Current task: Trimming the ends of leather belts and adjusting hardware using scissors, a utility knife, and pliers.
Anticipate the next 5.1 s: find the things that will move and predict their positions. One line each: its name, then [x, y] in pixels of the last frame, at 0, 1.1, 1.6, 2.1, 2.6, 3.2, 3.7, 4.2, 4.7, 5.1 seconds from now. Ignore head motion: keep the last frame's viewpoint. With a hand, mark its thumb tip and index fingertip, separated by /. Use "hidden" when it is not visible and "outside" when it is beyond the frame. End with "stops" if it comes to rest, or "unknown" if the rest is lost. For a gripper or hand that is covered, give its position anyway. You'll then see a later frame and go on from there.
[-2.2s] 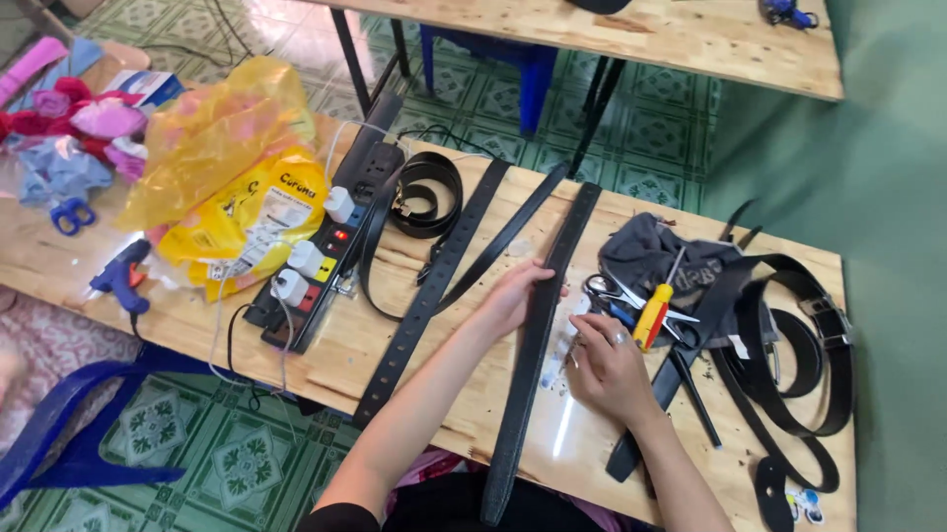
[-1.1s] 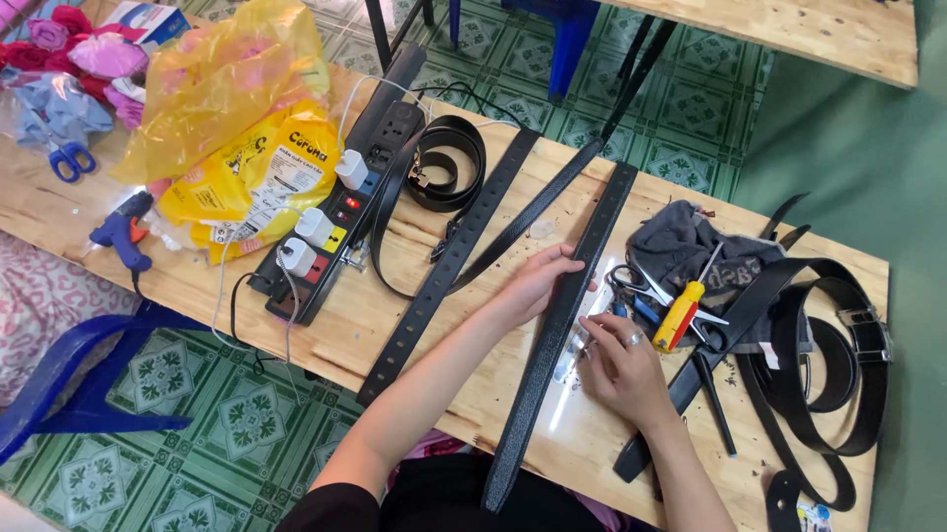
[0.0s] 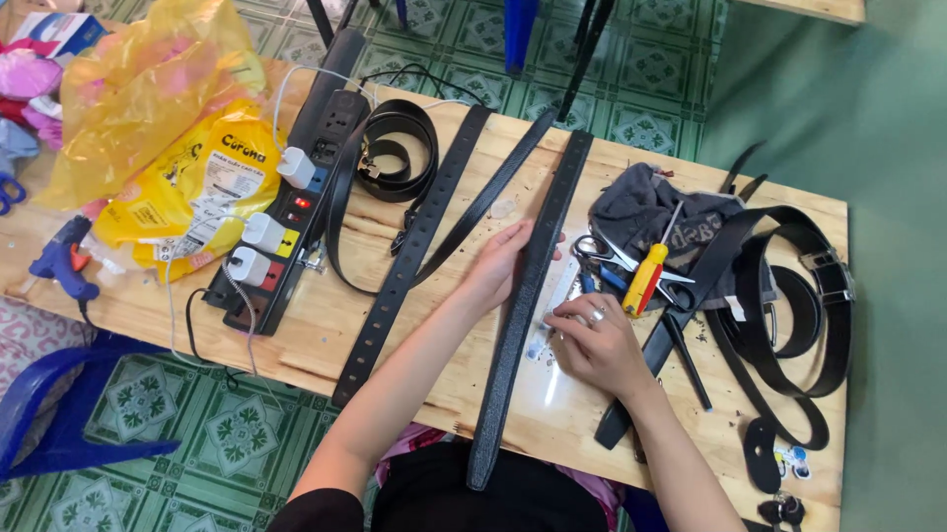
black textured leather belt strap: [524, 300] [522, 296] [517, 289] [515, 291] [534, 290] [532, 290] [527, 291] [536, 292] [546, 291] [545, 293]
blue-handled cutting pliers: [595, 275] [595, 275] [596, 280] [640, 277] [647, 266] [596, 282] [624, 278] [631, 294] [607, 289] [603, 292]
left hand: [535, 223]/[544, 225] [541, 230]/[552, 236] [537, 228]/[548, 227] [544, 234]/[548, 226] [566, 257]/[568, 243] [569, 260]/[571, 246] [566, 256]/[568, 242] [568, 261]/[576, 250] [572, 271]/[582, 255] [572, 272]/[582, 258]
right hand: [559, 324]/[543, 323] [608, 298]/[612, 300] [593, 302]/[605, 298] [661, 277]/[650, 283] [675, 279]/[653, 261] [629, 286]/[612, 273] [656, 295]/[627, 286] [619, 318]/[622, 302] [596, 295]/[622, 259] [590, 297]/[617, 262]

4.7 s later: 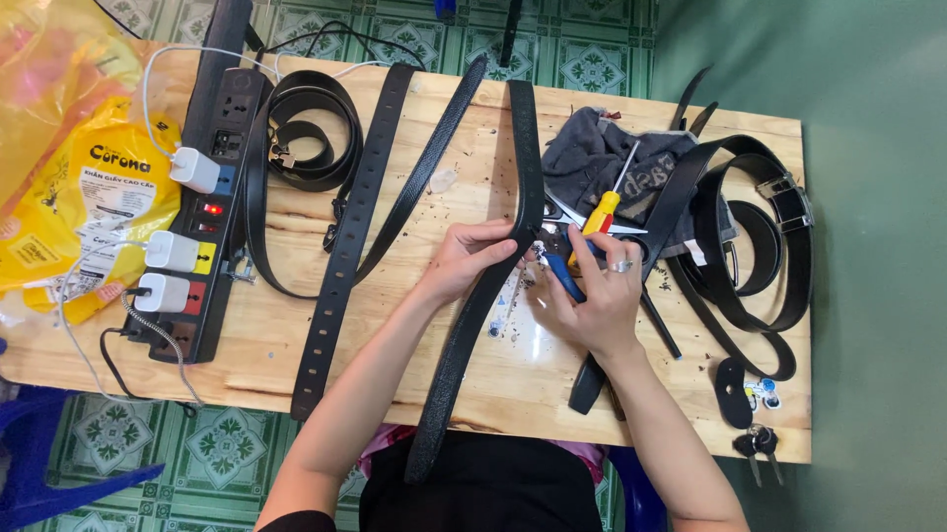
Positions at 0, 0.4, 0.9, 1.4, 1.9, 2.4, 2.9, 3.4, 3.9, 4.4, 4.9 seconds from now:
black textured leather belt strap: [497, 272] [496, 274] [495, 273] [494, 273] [495, 274] [489, 275] [463, 268] [469, 273] [476, 274] [485, 277] [484, 278]
blue-handled cutting pliers: [561, 262] [557, 265] [556, 264] [557, 267] [559, 267] [560, 269] [550, 273] [540, 279] [553, 264] stops
left hand: [521, 246]/[531, 226] [521, 248]/[531, 230] [518, 246]/[525, 225] [515, 246]/[523, 228] [522, 249]/[530, 231] [513, 244]/[519, 220] [480, 215]/[478, 238] [487, 226]/[485, 240] [489, 218]/[506, 234] [501, 230]/[512, 247] [504, 232]/[512, 251]
right hand: [550, 268]/[572, 227] [545, 271]/[568, 231] [548, 269]/[563, 235] [545, 269]/[567, 232] [547, 268]/[563, 235] [546, 270]/[568, 234] [539, 269]/[555, 237] [527, 277]/[545, 240] [538, 267]/[558, 228] [534, 270]/[548, 232] [537, 269]/[549, 242]

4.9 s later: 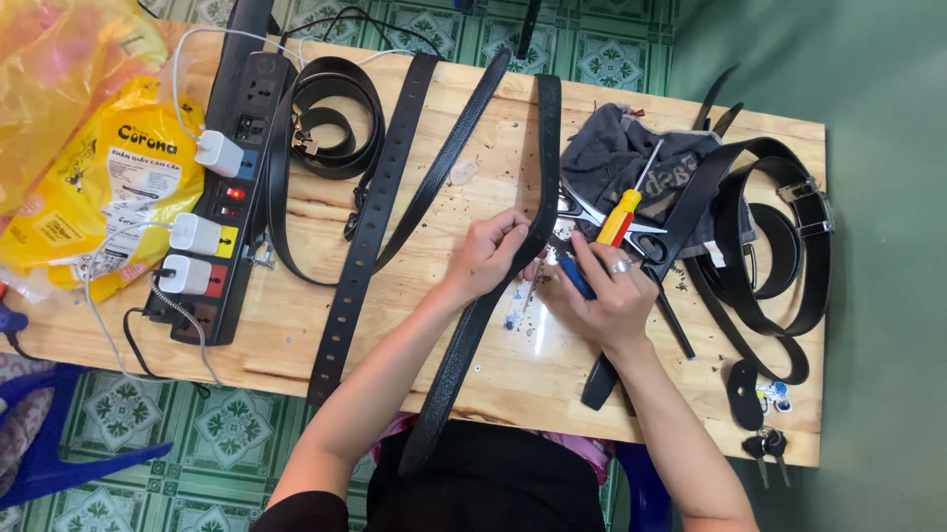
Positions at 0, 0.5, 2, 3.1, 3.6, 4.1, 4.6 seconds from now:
black textured leather belt strap: [507, 272] [507, 273] [493, 273] [488, 274] [492, 275] [497, 277] [500, 276]
left hand: [529, 226]/[537, 246] [524, 225]/[536, 240] [520, 230]/[516, 227] [517, 239]/[512, 244] [520, 233]/[515, 235] [522, 232]/[517, 234] [524, 244]/[532, 223]

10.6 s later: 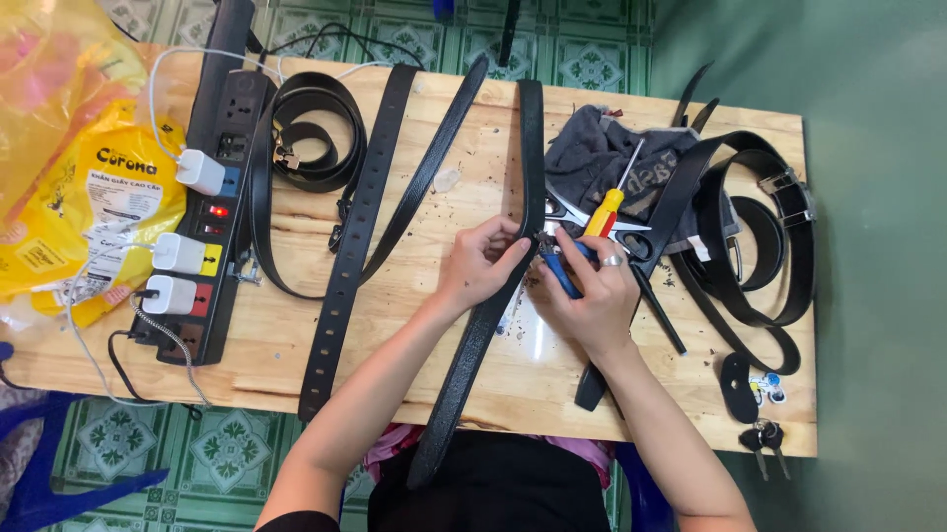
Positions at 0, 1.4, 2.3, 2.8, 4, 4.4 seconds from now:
left hand: [529, 241]/[529, 234] [512, 220]/[524, 211] [514, 224]/[532, 221] stops
right hand: [541, 264]/[557, 232] [555, 256]/[577, 227] [552, 260]/[572, 231] stops

